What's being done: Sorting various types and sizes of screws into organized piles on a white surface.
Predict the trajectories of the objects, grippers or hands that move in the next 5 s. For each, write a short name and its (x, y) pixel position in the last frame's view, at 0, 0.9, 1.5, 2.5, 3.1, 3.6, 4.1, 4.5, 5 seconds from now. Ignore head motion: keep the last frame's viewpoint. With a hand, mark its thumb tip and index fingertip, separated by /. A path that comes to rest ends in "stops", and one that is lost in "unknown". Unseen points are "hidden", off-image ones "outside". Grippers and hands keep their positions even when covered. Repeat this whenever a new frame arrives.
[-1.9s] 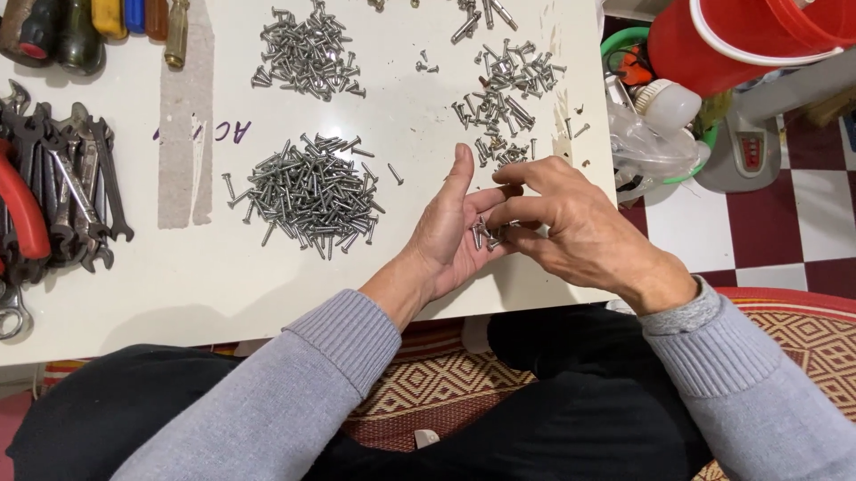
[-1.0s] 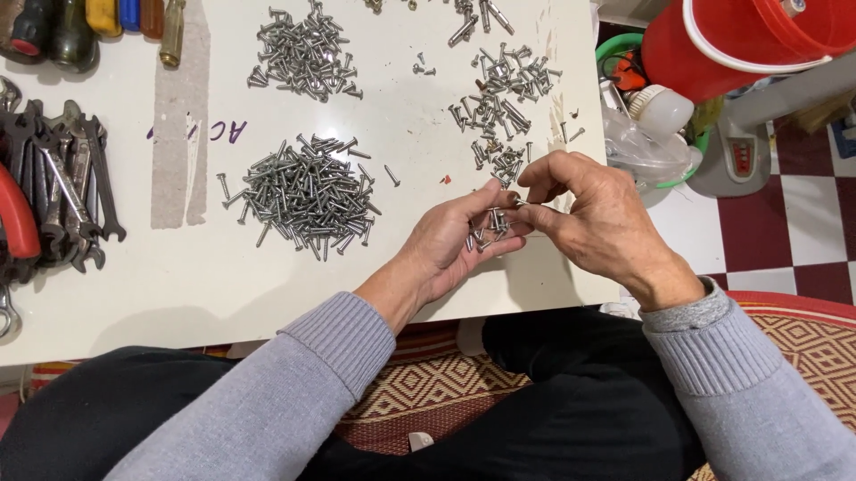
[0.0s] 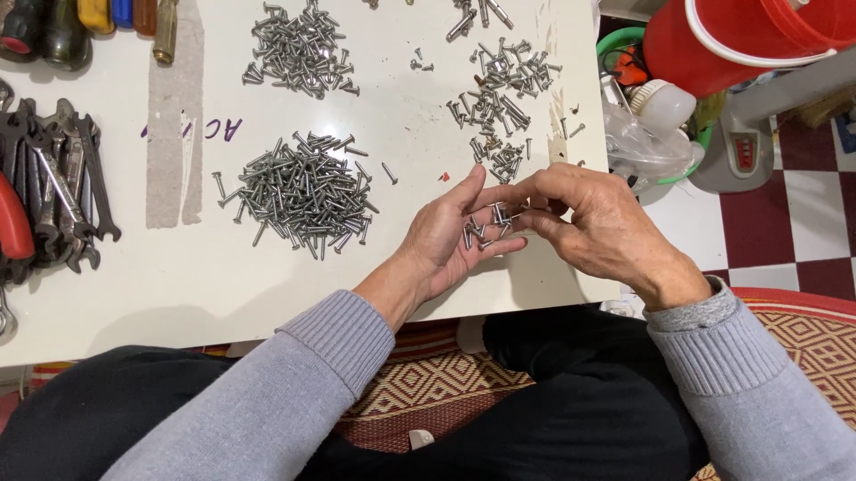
handful of short silver screws: (487, 226) (485, 229) (494, 230) (497, 235) (493, 228) (475, 221) (476, 220) (471, 229) (469, 230)
left hand: (472, 163)/(516, 190) (474, 163)/(512, 189) (493, 225)/(506, 198) (492, 228)/(514, 211) (484, 211)/(513, 210) (461, 171)/(502, 184) (472, 178)/(501, 188) (485, 203)/(501, 188) (487, 201)/(499, 192)
right hand: (523, 220)/(516, 208) (509, 234)/(512, 235) (519, 232)/(508, 207) (474, 167)/(465, 131) (445, 164)/(428, 131) (517, 235)/(496, 194) (502, 238)/(486, 194) (501, 230)/(505, 214) (502, 231)/(484, 208)

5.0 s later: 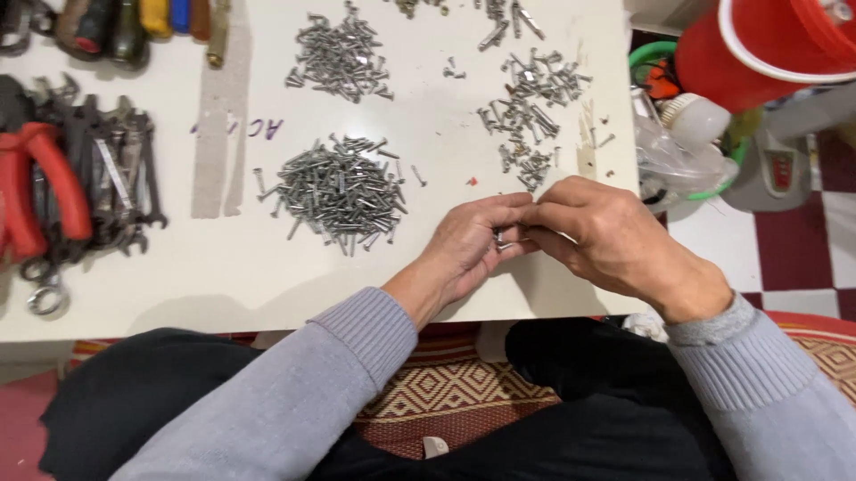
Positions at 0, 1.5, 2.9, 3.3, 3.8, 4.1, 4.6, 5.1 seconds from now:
left hand: (520, 211)/(531, 203) (520, 206)/(532, 207) (479, 157)/(537, 200) (476, 152)/(539, 196) (494, 158)/(557, 203) (479, 150)/(537, 194) (477, 151)/(535, 195) (474, 147)/(534, 188)
right hand: (536, 240)/(518, 217) (381, 90)/(383, 79) (523, 238)/(527, 234) (546, 220)/(544, 223) (521, 229)/(514, 220) (525, 249)/(524, 236) (558, 218)/(554, 211) (609, 223)/(595, 216)

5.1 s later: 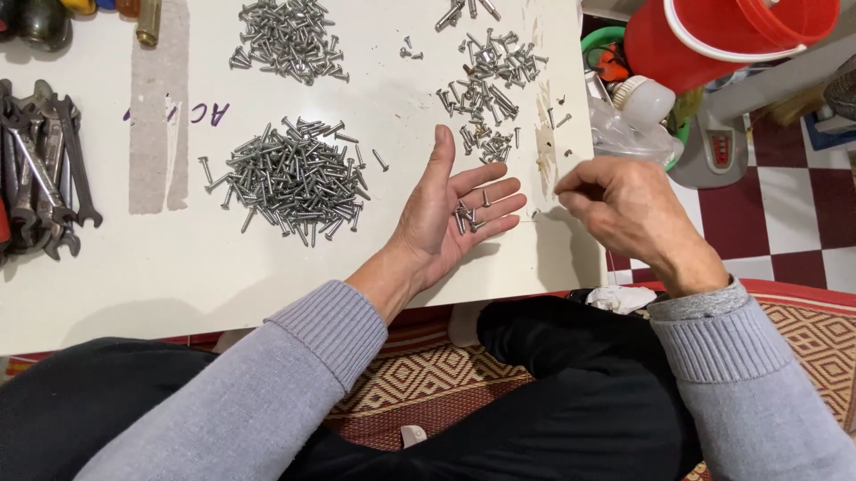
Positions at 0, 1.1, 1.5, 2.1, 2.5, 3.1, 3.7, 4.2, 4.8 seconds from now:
left hand: (434, 123)/(499, 167) (426, 122)/(502, 166) (426, 126)/(501, 167) (432, 132)/(499, 169) (436, 130)/(510, 166) (433, 128)/(500, 165) (441, 132)/(503, 170) (435, 130)/(500, 169) (442, 139)/(497, 176)
right hand: (574, 201)/(560, 195) (569, 184)/(558, 183) (474, 240)/(476, 213) (472, 242)/(464, 217) (496, 213)/(489, 173) (503, 224)/(473, 204) (486, 226)/(474, 218) (490, 228)/(487, 213) (482, 224)/(470, 218)

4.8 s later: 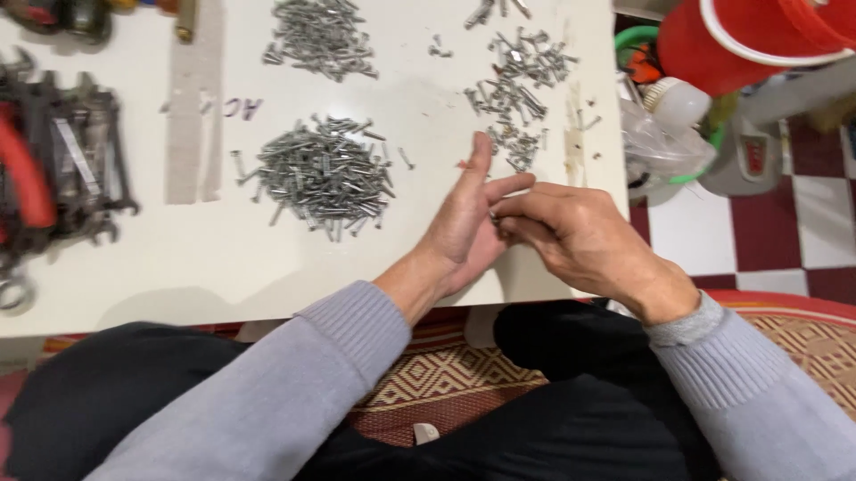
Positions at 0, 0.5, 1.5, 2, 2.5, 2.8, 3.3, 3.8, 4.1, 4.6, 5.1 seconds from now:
left hand: (470, 138)/(521, 177) (468, 140)/(514, 191) (442, 116)/(453, 82) (312, 15)/(339, 24) outside outside outside outside (436, 184)/(437, 162) (477, 280)/(465, 250) (486, 217)/(472, 205)
right hand: (507, 224)/(495, 217) (448, 135)/(444, 135) (587, 204)/(581, 182) (567, 231)/(569, 209) (569, 230)/(567, 209) (565, 233)/(568, 211) (566, 235)/(564, 208) (582, 200)/(574, 187) (555, 188)/(546, 175) (504, 186)/(452, 165) (497, 259)/(491, 215)

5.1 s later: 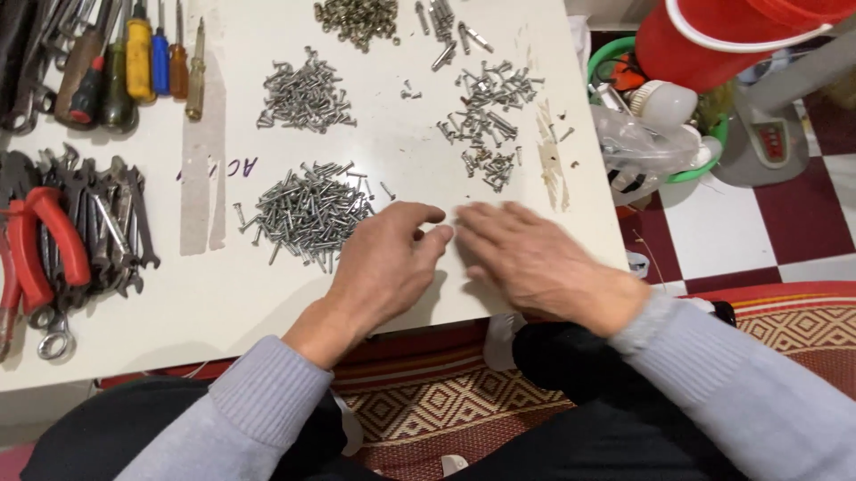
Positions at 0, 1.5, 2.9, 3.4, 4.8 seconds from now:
handful of mixed silver screws: (492, 168) (474, 175) (420, 214) (405, 222) (425, 222)
left hand: (444, 234)/(438, 224) (441, 209)/(443, 214) (398, 181)/(440, 190) (399, 170)/(437, 194) (417, 194)/(444, 191)
right hand: (469, 273)/(461, 232) (470, 200)/(469, 158) (442, 187)/(435, 182) (481, 217)/(487, 190) (466, 210)/(464, 195)

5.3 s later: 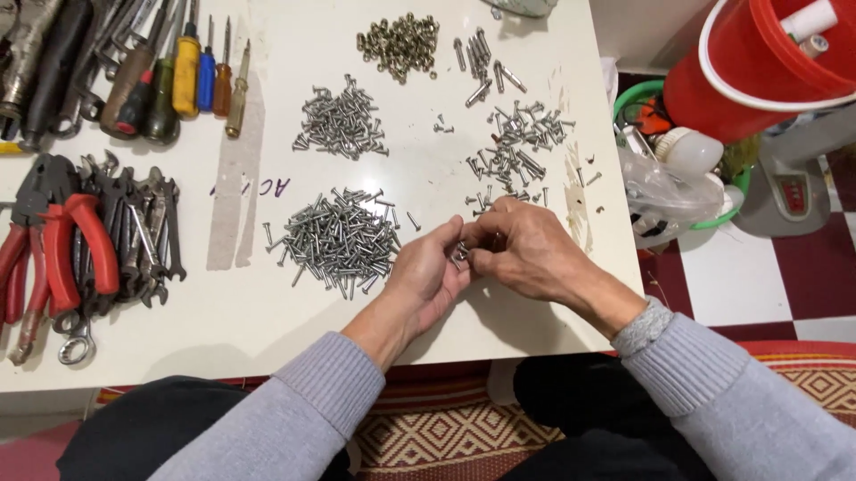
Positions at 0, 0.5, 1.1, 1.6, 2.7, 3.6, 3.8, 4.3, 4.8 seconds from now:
handful of mixed silver screws: (459, 253) (462, 256) (479, 265) (468, 263) (482, 281) (486, 280) (484, 278) (472, 259) (475, 265)
single silver screw: hidden (462, 245) (469, 104) (450, 129) stops
left hand: (452, 219)/(483, 224) (446, 214)/(487, 230) (471, 248)/(481, 238) (443, 217)/(488, 236) (467, 230)/(499, 257) (470, 234)/(498, 258) (462, 227)/(500, 255) (432, 206)/(496, 227) (450, 215)/(491, 233)
right hand: (471, 259)/(470, 253) (478, 248)/(474, 249) (471, 122)/(471, 122) (469, 118)/(466, 117) (492, 209)/(493, 211) (473, 129)/(477, 132) (479, 121)/(480, 122) (501, 284)/(482, 255) (502, 272)/(488, 260)

